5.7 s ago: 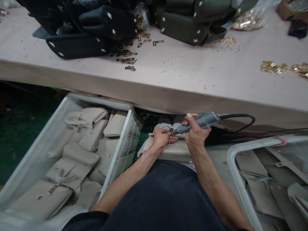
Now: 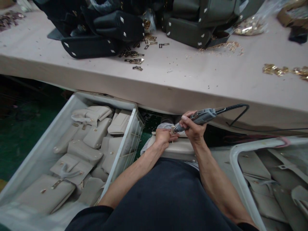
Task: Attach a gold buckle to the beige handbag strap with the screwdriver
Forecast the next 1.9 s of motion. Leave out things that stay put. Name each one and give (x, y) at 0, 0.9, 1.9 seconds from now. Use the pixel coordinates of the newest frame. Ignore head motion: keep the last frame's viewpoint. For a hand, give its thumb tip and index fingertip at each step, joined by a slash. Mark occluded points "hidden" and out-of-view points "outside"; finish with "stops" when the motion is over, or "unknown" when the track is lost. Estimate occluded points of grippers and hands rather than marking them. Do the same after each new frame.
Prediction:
gray electric screwdriver: (196, 119) (213, 118) (216, 117)
right hand: (182, 117)/(187, 118) (201, 113)/(205, 115) (206, 111)/(209, 112)

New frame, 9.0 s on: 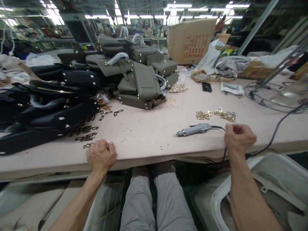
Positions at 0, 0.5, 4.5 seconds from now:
left hand: (111, 143)/(108, 148) (110, 144)/(107, 149) outside/(132, 208)
right hand: (226, 126)/(229, 127) (223, 122)/(226, 122) outside/(184, 225)

